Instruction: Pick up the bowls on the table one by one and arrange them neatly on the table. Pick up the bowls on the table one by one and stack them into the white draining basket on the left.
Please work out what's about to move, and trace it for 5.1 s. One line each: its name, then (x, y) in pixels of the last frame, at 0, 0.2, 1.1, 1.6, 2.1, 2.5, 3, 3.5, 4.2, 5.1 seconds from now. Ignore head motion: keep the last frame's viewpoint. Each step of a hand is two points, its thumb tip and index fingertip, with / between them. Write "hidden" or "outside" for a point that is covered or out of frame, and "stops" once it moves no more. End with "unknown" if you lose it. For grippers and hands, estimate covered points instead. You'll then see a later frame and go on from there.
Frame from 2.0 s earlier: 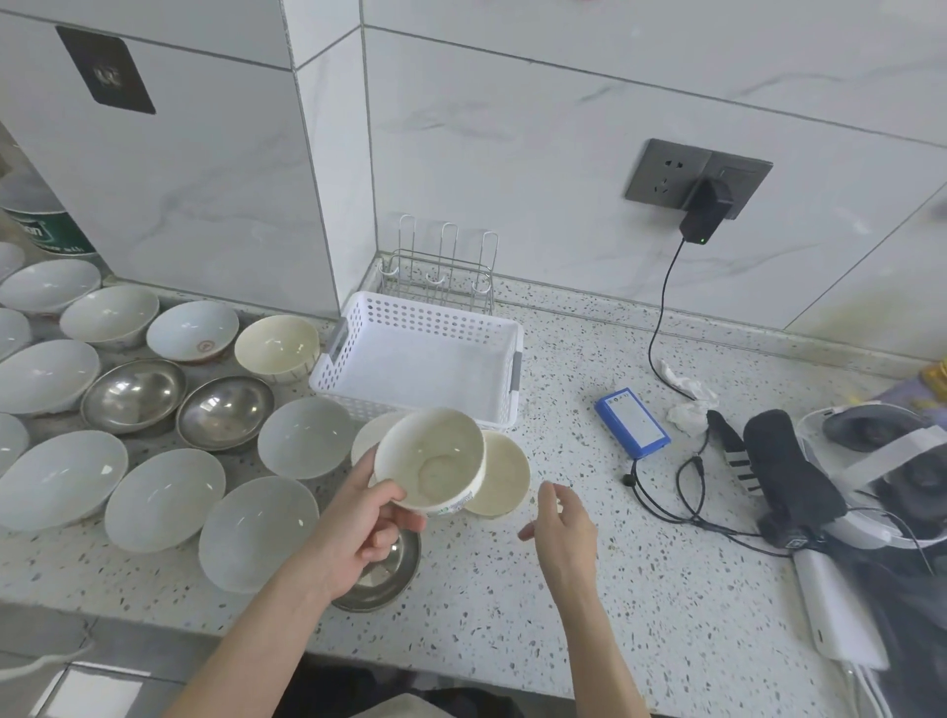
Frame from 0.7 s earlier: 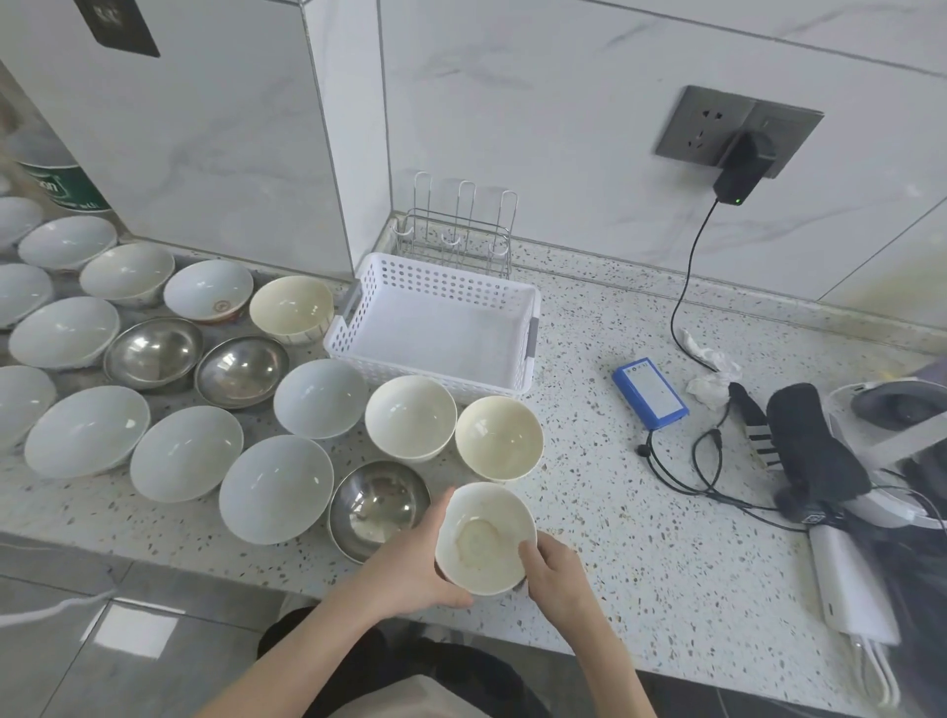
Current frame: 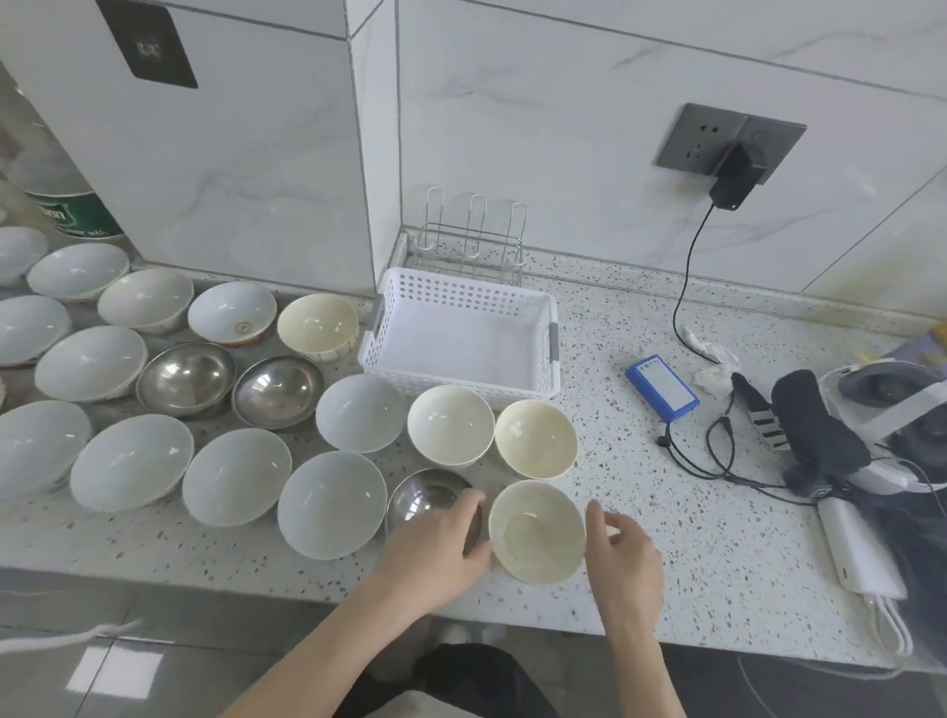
left hand: (490, 530)/(482, 480) (377, 511)/(377, 497) outside outside outside outside outside outside outside outside
right hand: (596, 501)/(591, 512) (517, 453)/(504, 460) outside outside outside outside outside outside outside outside

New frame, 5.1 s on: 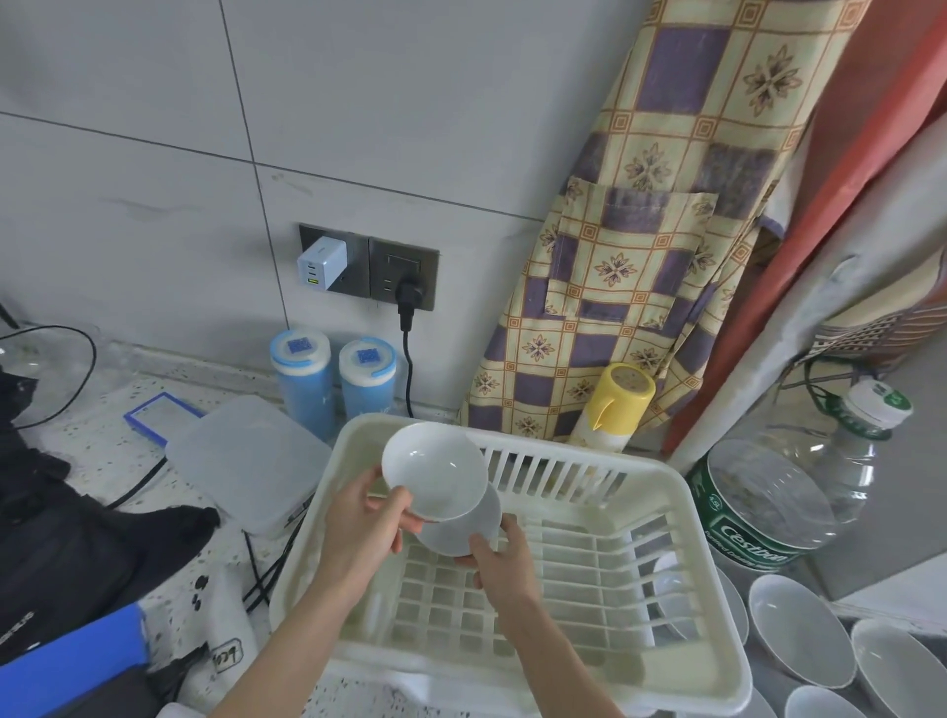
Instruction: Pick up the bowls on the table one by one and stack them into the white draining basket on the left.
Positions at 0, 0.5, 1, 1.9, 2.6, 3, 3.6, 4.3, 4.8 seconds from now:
white ceramic bowl: (435, 471) (443, 489) (459, 498) (456, 506) (455, 504) (453, 503) (452, 513) stops
left hand: (400, 494)/(405, 464) (407, 509)/(415, 479) (436, 509)/(419, 477) (432, 528)/(428, 513) (443, 534)/(423, 501) (441, 528)/(423, 484) (504, 609)/(511, 605) outside outside
right hand: (473, 540)/(494, 513) (514, 505)/(496, 503) (492, 529)/(485, 506) (489, 531)/(495, 506) (488, 529)/(482, 513) (486, 526)/(473, 522) (595, 636)/(572, 620) outside outside

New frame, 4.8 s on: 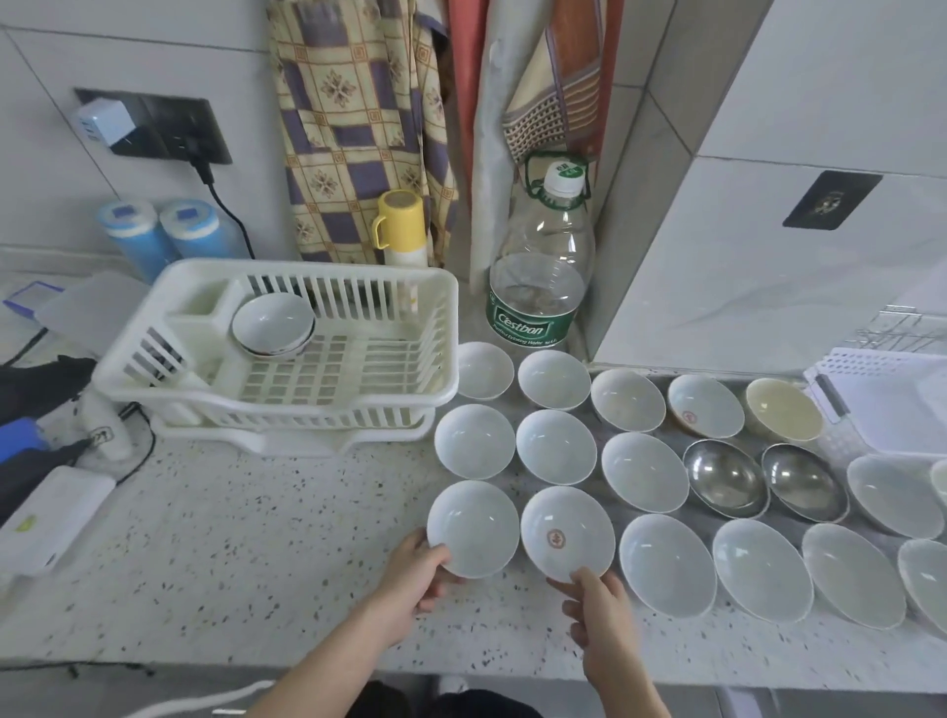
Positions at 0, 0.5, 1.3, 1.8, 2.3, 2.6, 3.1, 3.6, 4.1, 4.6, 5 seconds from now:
white ceramic bowl: (473, 529) (407, 497) (180, 307) (163, 275) (177, 273) (177, 275) (192, 281) (202, 283) (213, 292) (252, 296) (257, 301)
white bowl with red emblem: (568, 534) (532, 491) (347, 300) (295, 291) (279, 302) (277, 306) (281, 312) (282, 321) (288, 323) (267, 340) hidden
left hand: (443, 565)/(450, 537) (362, 527)/(385, 513) (161, 348)/(166, 330) (151, 310)/(152, 298) (167, 305)/(165, 294) (167, 307)/(169, 299) (174, 309)/(176, 296) (183, 312)/(188, 299) (192, 313)/(202, 304) (222, 310)/(237, 304) (231, 306)/(225, 287)
right hand: (573, 578)/(570, 570) (543, 545)/(548, 549) (365, 338)/(374, 292) (310, 314)/(334, 282) (304, 316)/(320, 283) (305, 316)/(313, 293) (306, 321)/(313, 302) (300, 328)/(311, 312) (298, 317)/(318, 314) (287, 312)/(288, 307) (297, 320)/(295, 306)

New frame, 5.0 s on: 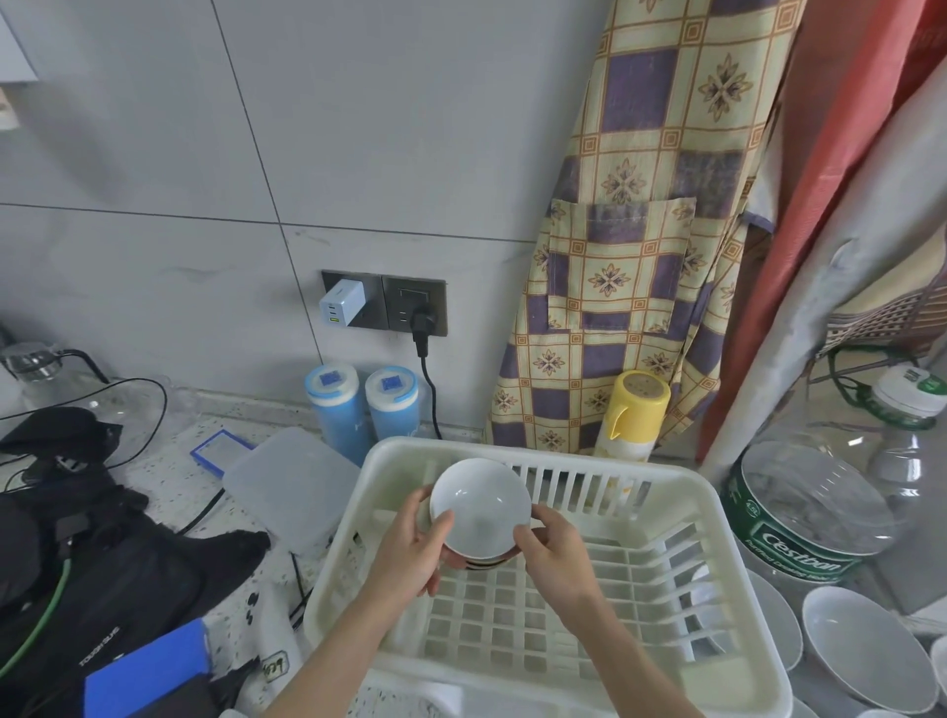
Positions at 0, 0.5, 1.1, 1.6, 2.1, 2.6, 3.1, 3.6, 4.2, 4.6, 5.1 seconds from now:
left hand: (449, 510)/(443, 485) (445, 517)/(444, 489) (448, 515)/(446, 491) (447, 517)/(442, 493) (450, 522)/(446, 487) (452, 519)/(450, 484) (453, 517)/(445, 482) (423, 503)/(413, 481) (609, 705)/outside outside outside
right hand: (520, 530)/(511, 507) (522, 530)/(507, 522) (524, 529)/(512, 501) (522, 521)/(530, 508) (519, 524)/(520, 533) (522, 525)/(523, 533) (523, 525)/(521, 535) (558, 538)/(554, 532) outside/(761, 716) outside outside

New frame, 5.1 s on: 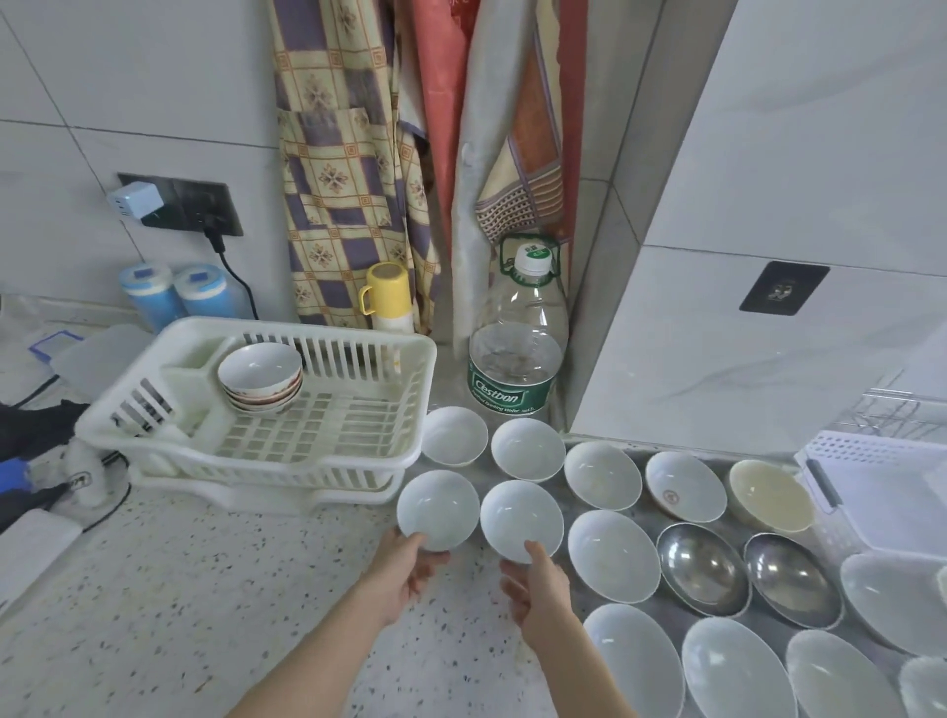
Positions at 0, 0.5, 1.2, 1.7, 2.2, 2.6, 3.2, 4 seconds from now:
white ceramic bowl: (438, 509) (424, 531) (224, 397) (258, 348) (286, 354) (308, 361) (339, 367) (337, 384)
white ceramic bowl: (521, 520) (524, 514) (331, 365) (300, 371) (272, 359) (215, 335) (215, 335) hidden
left hand: (421, 541)/(424, 526) (378, 562)/(397, 530) (185, 431)/(202, 407) (231, 380)/(241, 356) (260, 381)/(271, 363) (280, 377)/(289, 361) (301, 383)/(310, 392) (315, 394)/(321, 402)
right hand: (524, 545)/(521, 555) (525, 562)/(521, 560) (379, 399)/(380, 401) (370, 417)/(374, 414) (364, 421)/(363, 415) (375, 385)/(370, 400) (365, 382)/(356, 379) (367, 393)/(364, 399)

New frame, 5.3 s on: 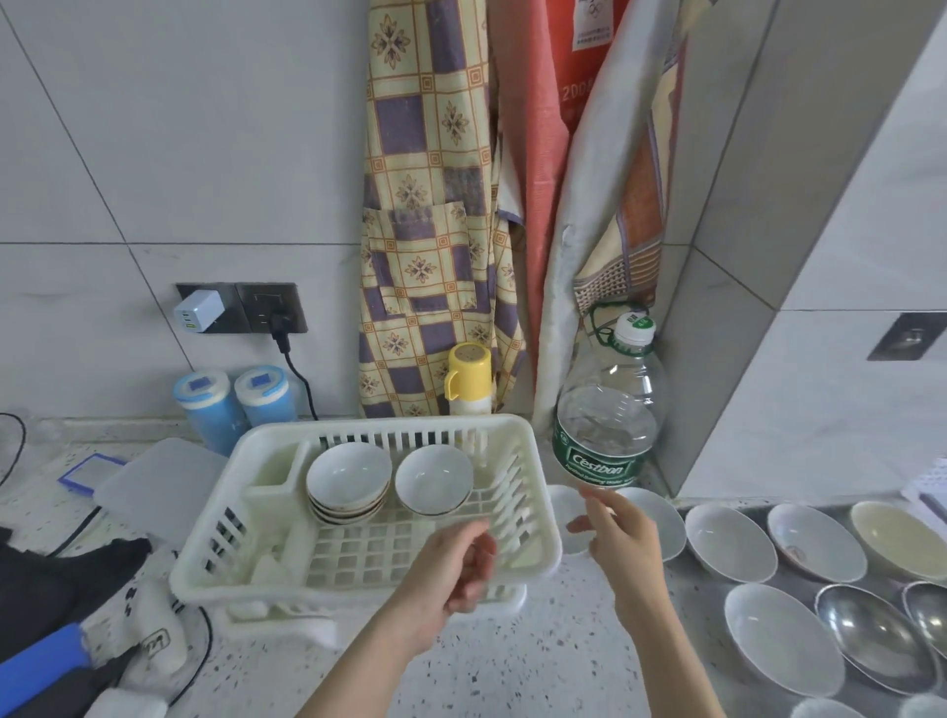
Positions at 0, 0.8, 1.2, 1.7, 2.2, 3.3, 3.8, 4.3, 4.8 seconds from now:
white ceramic bowl: (567, 517) (569, 521) (574, 538) (650, 611) (438, 513) (371, 450) (378, 449) (410, 460) (435, 467)
white ceramic bowl: (656, 523) (646, 526) (653, 534) (695, 467) (587, 430) (449, 461) (438, 477) (452, 486) hidden
left hand: (488, 525)/(492, 557) (567, 557)/(569, 555) (557, 577)/(556, 563) (592, 621)/(596, 613) (399, 551)/(408, 534) (356, 495)/(368, 483) (362, 487)/(372, 475) (379, 484)/(392, 475) (407, 483)/(403, 456)
right hand: (591, 499)/(577, 488) (656, 559)/(650, 564) (673, 575)/(657, 574) (715, 521)/(714, 516) (611, 478)/(595, 483) (477, 485)/(466, 492) (471, 489)/(461, 484) (479, 457)/(467, 462) (474, 483)/(472, 461)

